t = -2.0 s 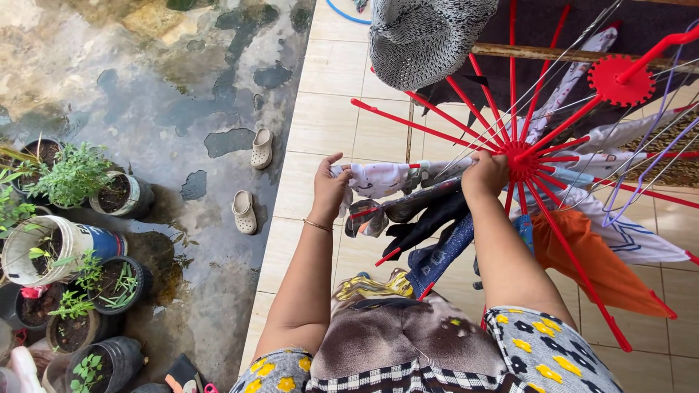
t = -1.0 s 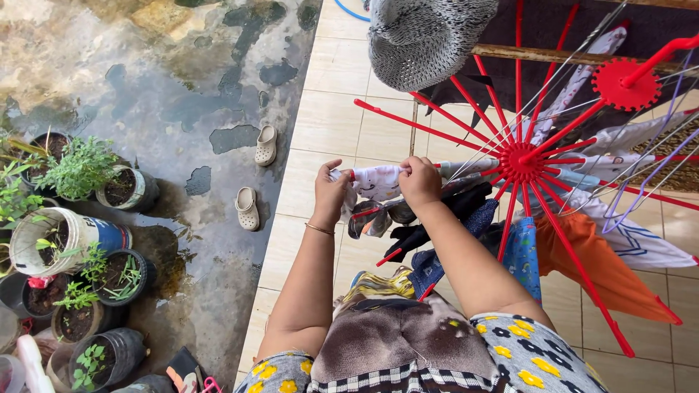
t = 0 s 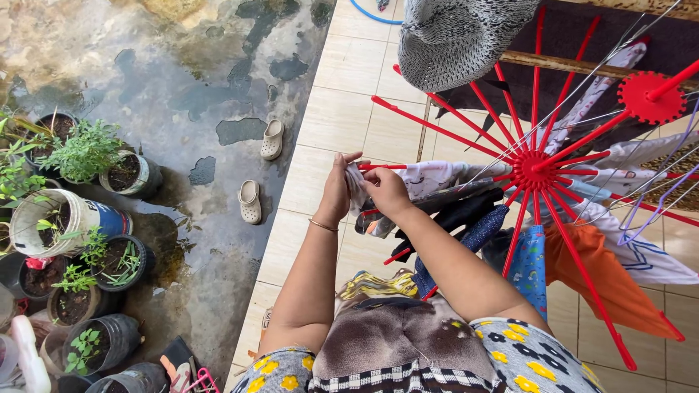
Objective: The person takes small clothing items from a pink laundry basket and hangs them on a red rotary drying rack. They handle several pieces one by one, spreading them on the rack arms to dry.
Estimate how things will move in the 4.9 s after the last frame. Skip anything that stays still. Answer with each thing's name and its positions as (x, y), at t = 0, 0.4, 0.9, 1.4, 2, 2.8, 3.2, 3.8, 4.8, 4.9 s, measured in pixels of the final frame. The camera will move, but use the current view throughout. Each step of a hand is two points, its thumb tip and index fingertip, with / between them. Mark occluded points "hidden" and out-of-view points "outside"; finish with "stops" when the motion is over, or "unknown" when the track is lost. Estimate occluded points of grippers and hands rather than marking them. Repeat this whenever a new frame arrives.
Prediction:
white printed garment: (421, 177) (417, 178) (403, 177) (410, 179) (420, 172) (409, 177) (409, 179) (424, 177) (427, 160) (428, 158)
red rotary drying rack: (534, 170) (529, 173) (535, 182) (537, 175) (534, 160) (538, 171) (556, 175) (559, 184) (548, 158) (547, 157)
left hand: (331, 153)/(357, 151) (344, 154)/(340, 137) (359, 158)/(352, 143) (359, 160)/(356, 146) (368, 160)/(369, 149) (372, 171)/(372, 165) (373, 175)/(374, 169) (367, 172)/(372, 164) (421, 182)/(409, 159) (422, 181)/(411, 159)
right hand: (362, 185)/(362, 180) (369, 163)/(368, 158) (429, 170)/(424, 156) (421, 169)/(420, 153) (365, 159)/(366, 159) (446, 172)/(448, 154) (430, 173)/(430, 165) (482, 179)/(491, 165) stops

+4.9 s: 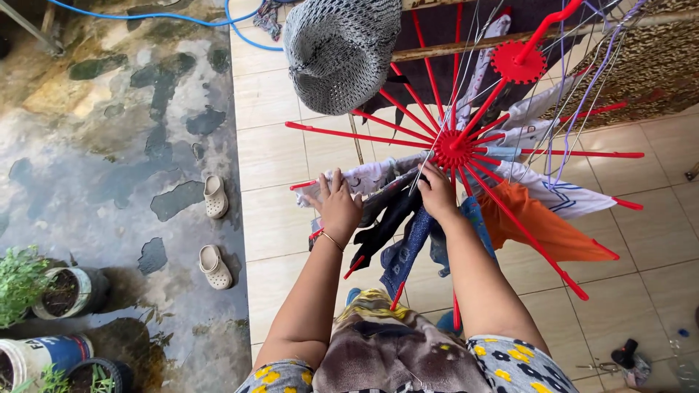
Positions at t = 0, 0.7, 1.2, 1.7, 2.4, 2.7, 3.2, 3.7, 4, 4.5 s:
white printed garment: (368, 177) (363, 96) (363, 96) (363, 96) (363, 96) (363, 96) hidden hidden hidden hidden
red rotary drying rack: (452, 148) outside outside outside outside outside outside outside hidden hidden
left hand: (360, 199)/(345, 181) (413, 182)/(395, 164) (498, 162)/(487, 149) (638, 146)/(638, 135) outside outside outside outside outside outside
right hand: (418, 183)/(417, 164) (497, 178)/(496, 164) (615, 169)/(612, 158) outside outside outside outside outside outside outside

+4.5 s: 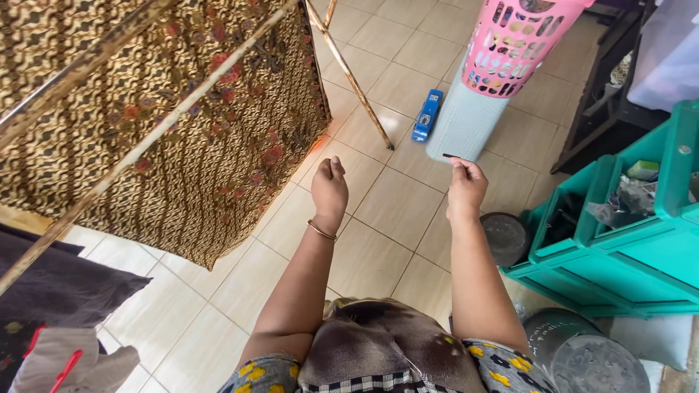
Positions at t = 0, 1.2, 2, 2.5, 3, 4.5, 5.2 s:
pink cartoon-print underwear: hidden outside outside outside outside (470, 90) (504, 40)
left hand: (333, 158)/(342, 174) (382, 123)/(384, 140) (417, 94)/(421, 109) (444, 66)/(449, 69) (439, 59)/(446, 58) (459, 80)/(464, 74) (468, 76)/(470, 68)
right hand: (456, 165)/(451, 158) (486, 148)/(483, 141) (530, 115)/(527, 108) (565, 87)/(561, 81) (549, 70)/(545, 62) (465, 127)/(469, 132) (541, 63)/(547, 53)

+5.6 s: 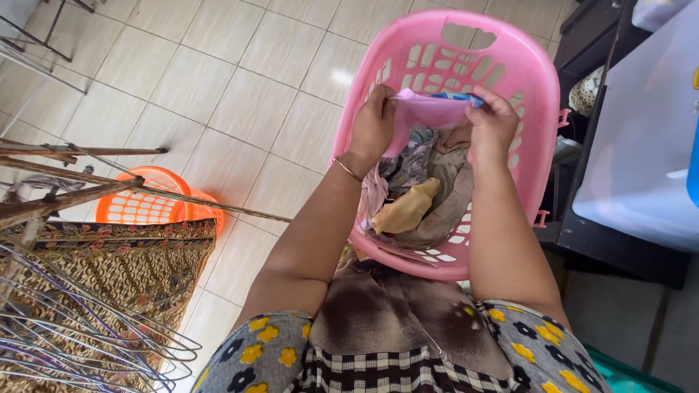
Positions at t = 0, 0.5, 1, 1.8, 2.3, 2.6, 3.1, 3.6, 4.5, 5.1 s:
pink cartoon-print underwear: (428, 114) (434, 127) (442, 111) (419, 121) (411, 131) (410, 125) (411, 128) (417, 134) (374, 110) (375, 119)
pale yellow underwear: (404, 209) (404, 209) (404, 209) (404, 209) (404, 209) (404, 209) (404, 209) (404, 209) (395, 216) (431, 128)
left hand: (396, 101)/(397, 97) (393, 104)/(392, 103) (437, 152)/(422, 131) (398, 107)/(384, 86) (398, 119)/(384, 107) (386, 108)/(383, 92) (389, 107)/(381, 77) (410, 105)/(385, 83) (385, 95)/(366, 56) (375, 100)/(372, 76)
right hand: (468, 108)/(479, 85) (487, 87)/(484, 95) (456, 110)/(460, 81) (453, 102)/(456, 87) (452, 105)/(459, 102) (458, 104)/(462, 101) (453, 106)/(459, 103) (448, 105)/(455, 104) (408, 208)/(416, 204) (456, 107)/(462, 103)

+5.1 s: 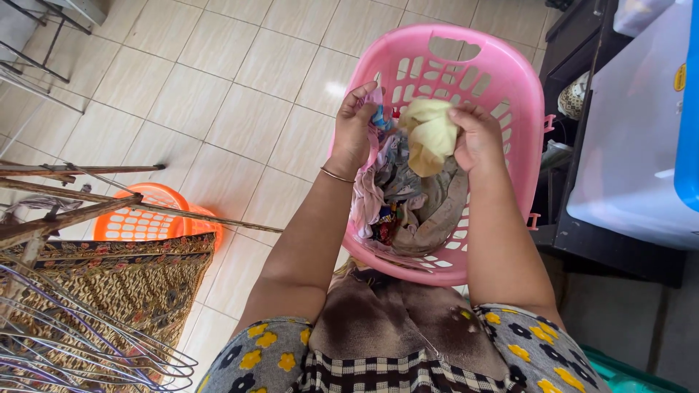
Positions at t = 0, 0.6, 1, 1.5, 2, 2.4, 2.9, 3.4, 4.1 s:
pink cartoon-print underwear: (377, 120) (389, 156) (381, 145) (377, 146) (382, 160) (381, 169) (387, 176) (383, 135) (374, 135)
pale yellow underwear: (429, 133) (430, 116) (410, 118) (420, 134) (410, 130) (418, 140) (428, 146) (444, 154) (395, 121)
left hand: (374, 106)/(371, 83) (399, 111)/(409, 123) (397, 124)/(389, 121) (393, 118)/(385, 123) (401, 136)/(400, 104) (398, 138)/(400, 96) (419, 161)/(420, 118) (374, 112)/(372, 90) (375, 93)/(362, 73)
right hand: (453, 112)/(460, 108) (452, 123)/(457, 114) (445, 132)/(442, 119) (458, 121)/(465, 119) (431, 116)/(427, 127) (444, 108)/(432, 122) (429, 127)/(440, 121) (453, 113)/(463, 112) (424, 119)/(427, 104)

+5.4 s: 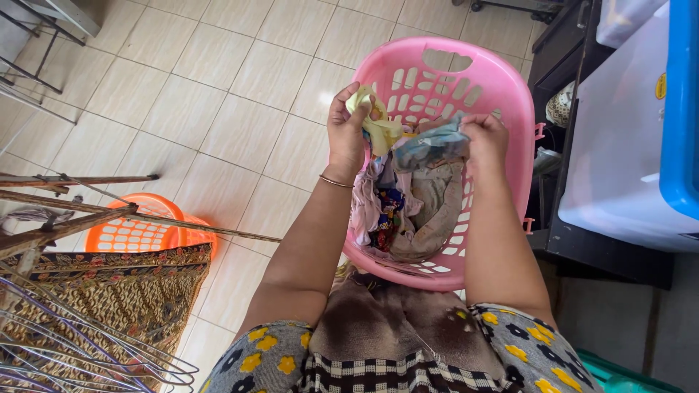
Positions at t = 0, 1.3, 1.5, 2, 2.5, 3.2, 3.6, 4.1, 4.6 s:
pink cartoon-print underwear: (368, 142) hidden hidden hidden (376, 151) hidden hidden (351, 128) (329, 156)
pale yellow underwear: (377, 122) (393, 185) (387, 192) (396, 175) (389, 143) (390, 144) (379, 147) (359, 126) (341, 146)
light blue patterned underwear: (433, 145) (443, 137) (442, 151) (411, 131) (450, 144) (417, 149) (399, 155) (357, 154) (309, 175)
left hand: (366, 104)/(354, 83) (422, 163)/(421, 141) (416, 155)/(409, 151) (408, 133)/(412, 125) (381, 121)/(371, 100) (411, 139)/(398, 103) (395, 140)/(388, 109) (372, 133)/(366, 98) (328, 145)/(322, 101)
right hand: (461, 127)/(467, 118) (464, 129)/(456, 86) (472, 118)/(481, 90) (405, 142)/(416, 135) (452, 113)/(451, 111) (407, 141)/(410, 127) (406, 134)/(408, 133) (366, 133)/(375, 135) (347, 133)/(359, 136)

